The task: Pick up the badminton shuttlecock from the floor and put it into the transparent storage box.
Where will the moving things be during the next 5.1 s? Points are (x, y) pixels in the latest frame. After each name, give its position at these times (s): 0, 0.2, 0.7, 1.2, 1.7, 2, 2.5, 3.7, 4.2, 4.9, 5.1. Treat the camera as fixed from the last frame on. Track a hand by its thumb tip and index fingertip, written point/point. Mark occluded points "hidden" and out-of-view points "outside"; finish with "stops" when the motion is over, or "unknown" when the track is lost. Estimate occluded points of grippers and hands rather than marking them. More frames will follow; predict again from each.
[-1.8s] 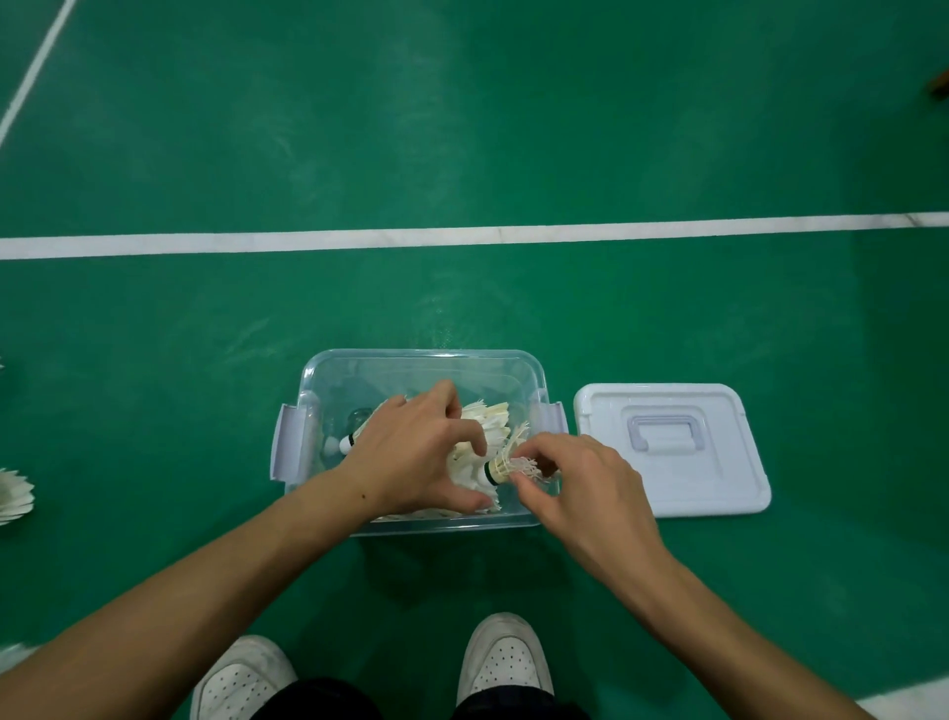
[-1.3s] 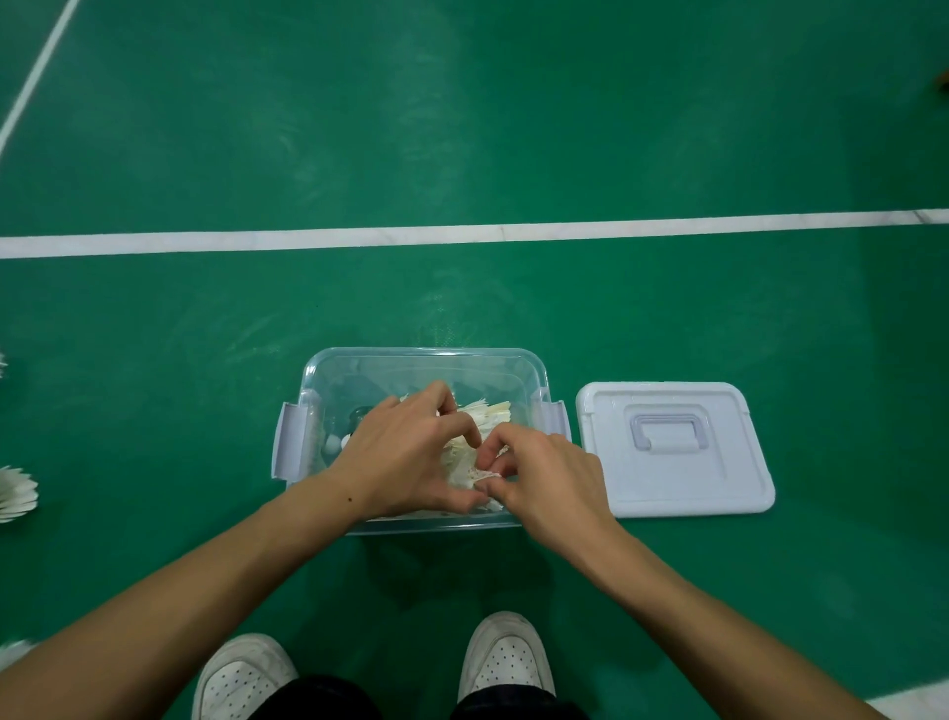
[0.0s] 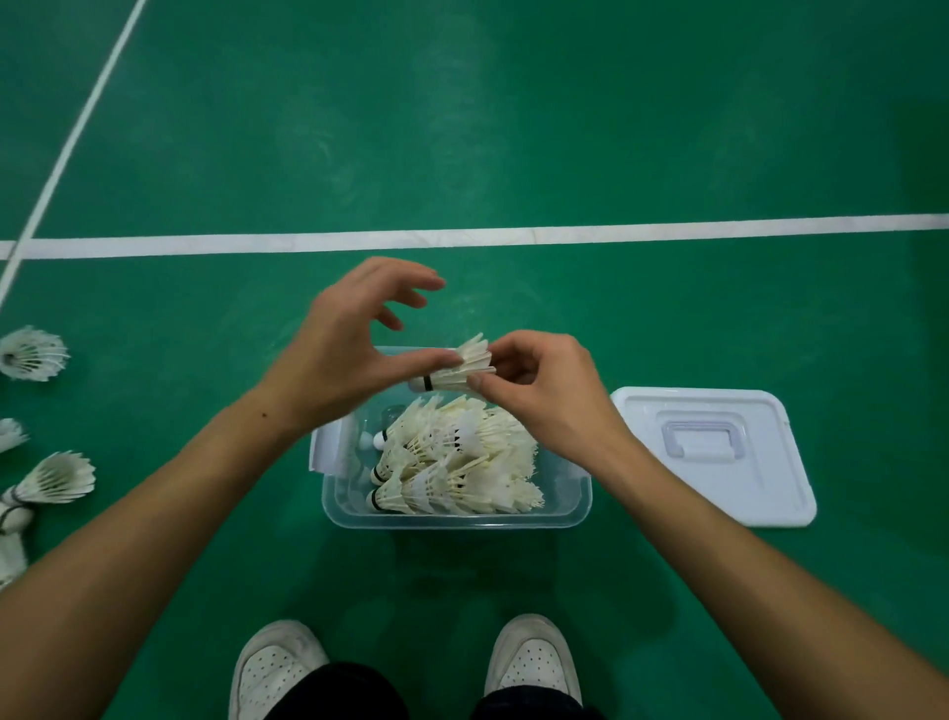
white feather shuttlecock: (455, 370) (418, 388) (395, 398) (393, 408) (393, 408) (393, 408) (393, 408) (393, 408) (393, 408) hidden hidden
white feather shuttlecock: hidden hidden hidden hidden (34, 669) (34, 669) (16, 685) (139, 528) (411, 389) (403, 397) (401, 397)
white feather shuttlecock: hidden hidden hidden hidden hidden outside outside (79, 500) (337, 368) (360, 350) (366, 354)
white feather shuttlecock: hidden hidden hidden hidden outside outside outside (71, 568) (330, 426) (342, 411) (341, 410)
left hand: (454, 359)/(441, 288) (413, 334)/(400, 295) (380, 364)/(372, 331) (327, 403)/(305, 339) outside outside outside (80, 543)/(62, 537) (337, 397)/(326, 354) (353, 378)/(318, 330) (355, 376)/(329, 341)
right hand: (471, 377)/(481, 369) (432, 389)/(435, 379) (386, 410)/(407, 402) (349, 373)/(388, 325) (37, 498)/(67, 431) outside (25, 692)/(7, 601) (162, 520)/(154, 448) (428, 391)/(441, 332) (420, 406)/(426, 374) (414, 409)/(426, 378)

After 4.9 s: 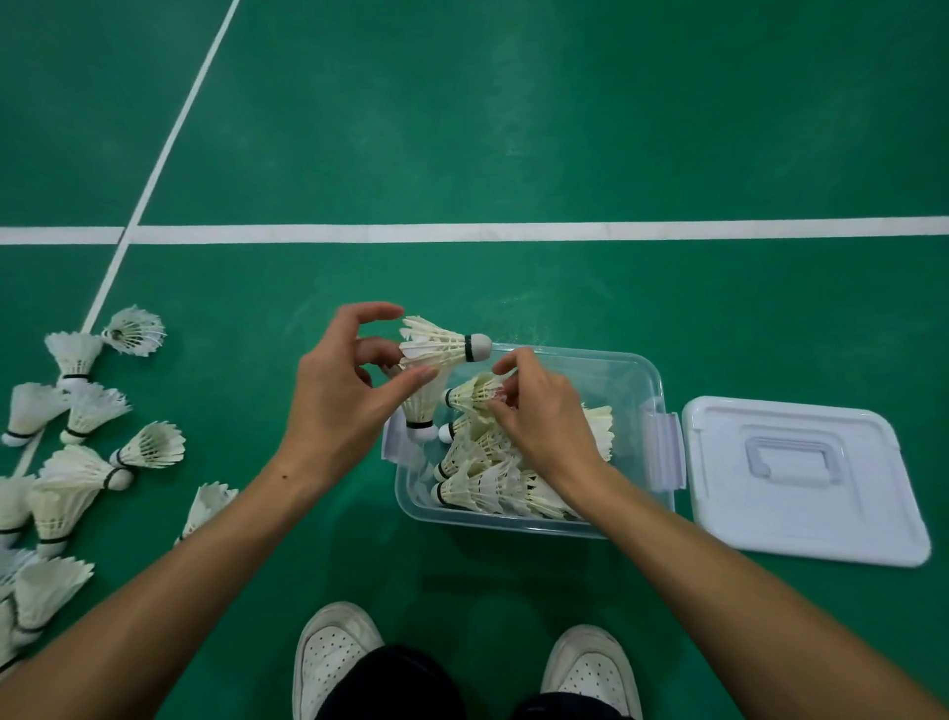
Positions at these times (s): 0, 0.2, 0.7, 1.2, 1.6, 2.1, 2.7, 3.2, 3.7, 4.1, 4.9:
white feather shuttlecock: (442, 344) (447, 348) (489, 391) (542, 373) (531, 386) (519, 390) hidden hidden hidden hidden hidden
white feather shuttlecock: (421, 404) (420, 403) (421, 405) (452, 376) (455, 377) (490, 373) (532, 388) (570, 387) (539, 392) (530, 391) hidden
left hand: (433, 372)/(401, 322) (435, 370)/(411, 333) (464, 383)/(490, 348) (458, 348)/(463, 303) (458, 363)/(458, 350) (489, 384)/(493, 340) (533, 382)/(529, 340) (499, 411)/(505, 361) (521, 400)/(513, 371) (518, 396)/(496, 347) (94, 542)/(63, 481)
right hand: (490, 403)/(499, 371) (485, 406)/(499, 375) (518, 386)/(510, 320) (556, 389)/(561, 377) (536, 393)/(544, 389) (520, 415)/(536, 389) (535, 415)/(547, 400) (573, 401)/(590, 402) (540, 407)/(547, 407) (545, 385)/(570, 356) (170, 513)/(186, 457)

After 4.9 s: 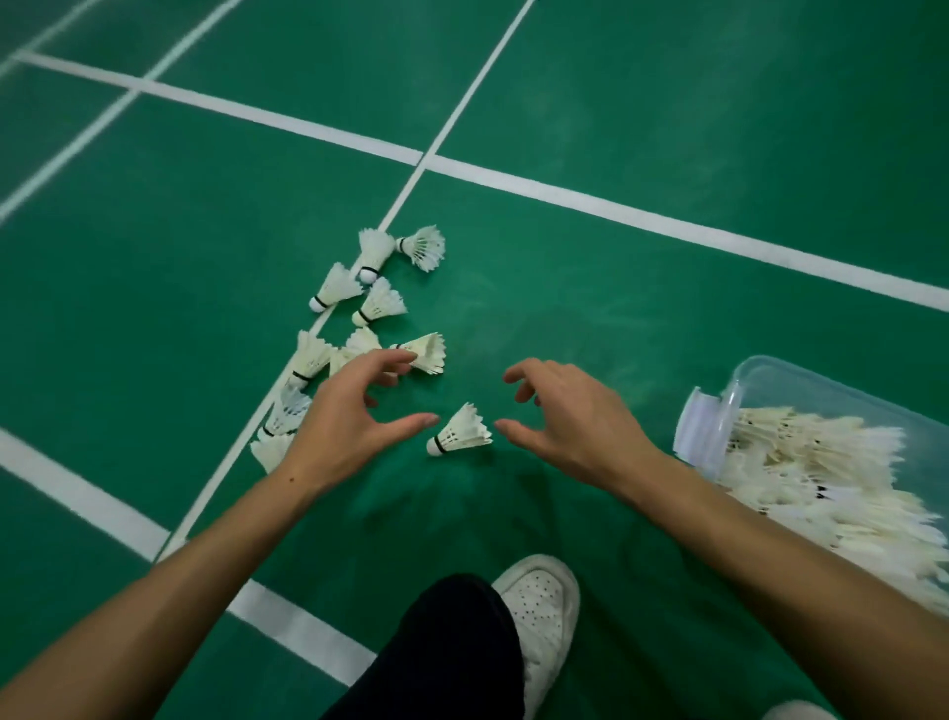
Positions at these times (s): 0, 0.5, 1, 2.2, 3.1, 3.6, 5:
white feather shuttlecock: (460, 430) (451, 425) (440, 436) (573, 416) outside (870, 446) hidden
white feather shuttlecock: (351, 442) (319, 439) (345, 460) (456, 432) (872, 467) (854, 464) outside
white feather shuttlecock: (273, 450) (294, 451) (307, 480) (400, 494) (712, 498) (717, 501) hidden
left hand: (437, 422)/(417, 359) (328, 469)/(317, 406) (318, 478)/(321, 411) (462, 461)/(468, 406) (880, 513)/(872, 431) (877, 509)/(872, 423) (932, 503)/outside
right hand: (494, 422)/(507, 378) (444, 436)/(449, 393) (452, 436)/(423, 406) (593, 422)/(583, 376) outside (898, 464)/(924, 411) outside

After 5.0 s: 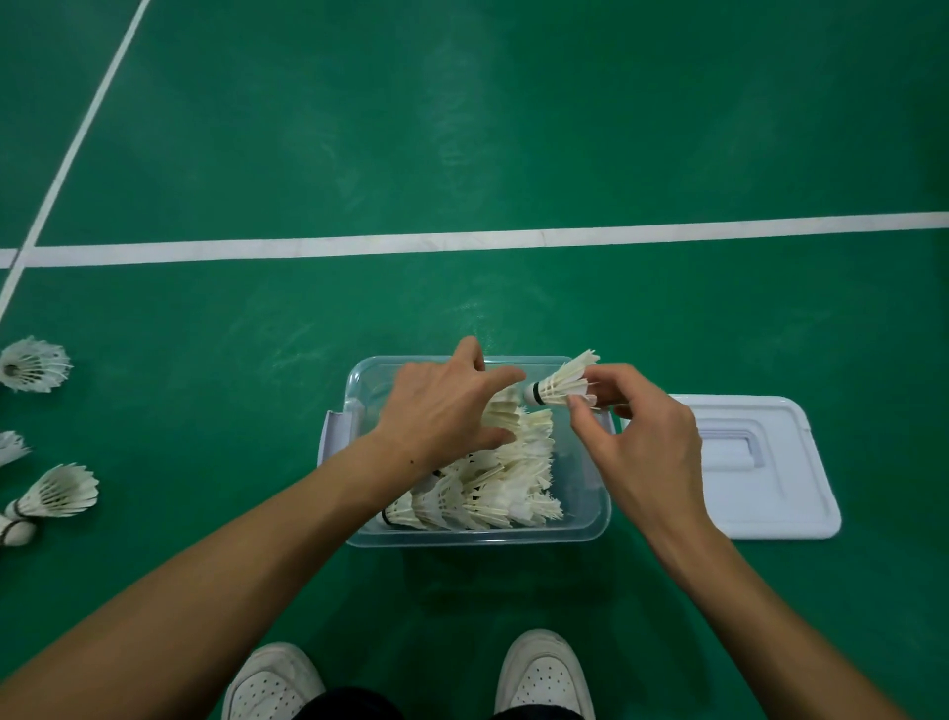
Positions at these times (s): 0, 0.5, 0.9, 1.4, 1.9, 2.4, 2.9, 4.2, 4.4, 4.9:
white feather shuttlecock: (564, 382) (510, 388) (511, 395) hidden hidden hidden hidden hidden hidden hidden
white feather shuttlecock: hidden hidden hidden (480, 410) (557, 381) (586, 380) (583, 391) (547, 400) stops
left hand: (520, 431)/(524, 362) (507, 416)/(507, 368) (516, 432)/(513, 359) (556, 383)/(539, 298) (547, 405)/(526, 347) (554, 441)/(547, 378) (536, 416)/(524, 376) (533, 399)/(499, 357) (491, 398)/(465, 333) (135, 473)/(108, 404)
right hand: (574, 400)/(581, 380) (522, 404)/(526, 384) (519, 409)/(532, 386) (526, 415)/(519, 362) (575, 400)/(584, 382) (606, 394)/(615, 376) (599, 405)/(610, 389) (547, 402)/(573, 360) (516, 398)/(542, 339) (198, 456)/(224, 382)

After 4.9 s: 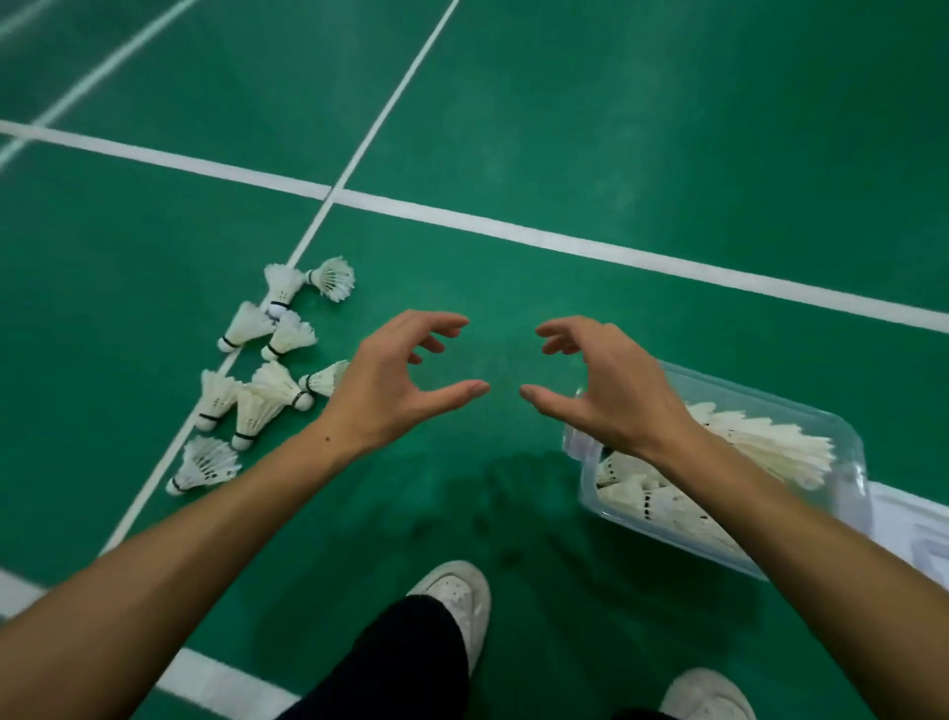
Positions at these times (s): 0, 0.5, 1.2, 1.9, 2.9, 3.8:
white feather shuttlecock: (326, 380) (326, 380) (338, 376) (713, 350) (626, 435) (663, 440)
white feather shuttlecock: (282, 384) (282, 384) (289, 385) (621, 338) (633, 352) (703, 413)
white feather shuttlecock: (255, 413) (255, 413) (264, 424) (586, 381) (599, 388) (648, 380)
left hand: (482, 385)/(464, 326) (264, 407)/(239, 364) (291, 400)/(269, 366) (612, 366)/(597, 306) (620, 383)/(619, 320) (656, 390)/(674, 324)
right hand: (521, 389)/(538, 336) (315, 404)/(323, 360) (342, 379)/(330, 341) (739, 373)/(770, 318) (610, 445)/(632, 394) (698, 421)/(716, 397)

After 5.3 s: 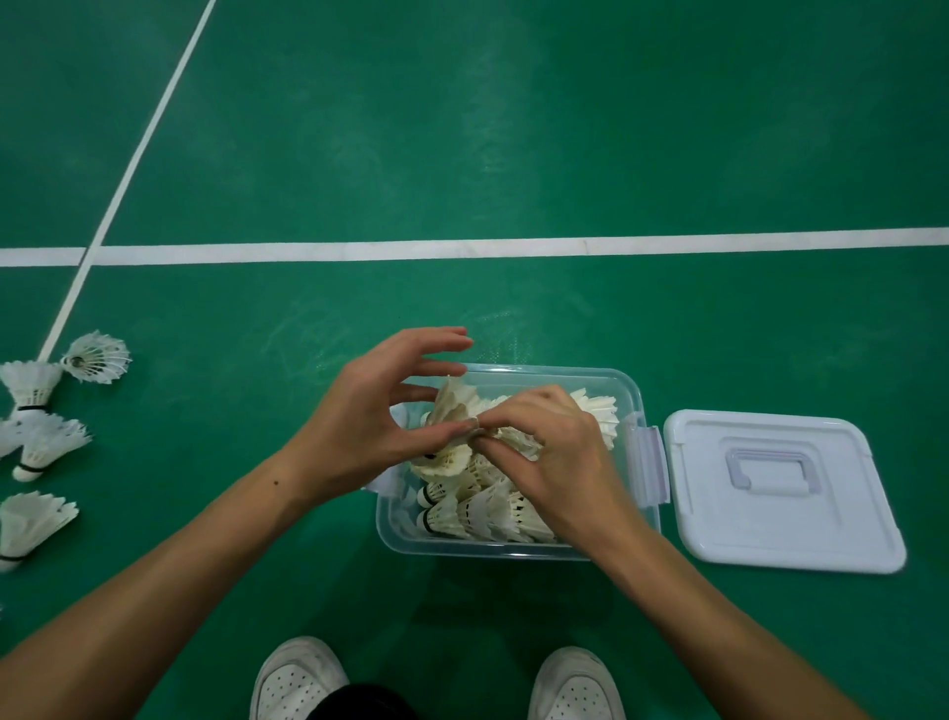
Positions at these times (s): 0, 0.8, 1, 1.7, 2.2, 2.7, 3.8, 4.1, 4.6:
white feather shuttlecock: (452, 411) (470, 454) (462, 455) hidden hidden hidden hidden hidden hidden
white feather shuttlecock: (31, 524) (31, 524) (31, 524) (31, 524) (31, 524) (24, 559) (263, 409) (425, 383) (499, 457)
white feather shuttlecock: outside outside outside outside outside outside (153, 422) (296, 425) (390, 448)
white feather shuttlecock: (49, 444) (49, 444) (49, 444) (49, 444) (49, 444) (49, 444) (147, 366) (302, 346) (396, 373)
left hand: (469, 430)/(468, 346) (463, 487)/(454, 432) (455, 495)/(448, 435) (253, 474)/(224, 406) outside outside (183, 436)/(176, 388) (337, 459)/(334, 383) (429, 486)/(428, 410)
right hand: (476, 442)/(477, 422) (476, 477)/(468, 459) (476, 490)/(478, 453) (303, 456)/(325, 399) (39, 566)/(59, 506) (13, 589)/outside (262, 431)/(259, 373) (435, 411)/(450, 345) (516, 483)/(518, 430)

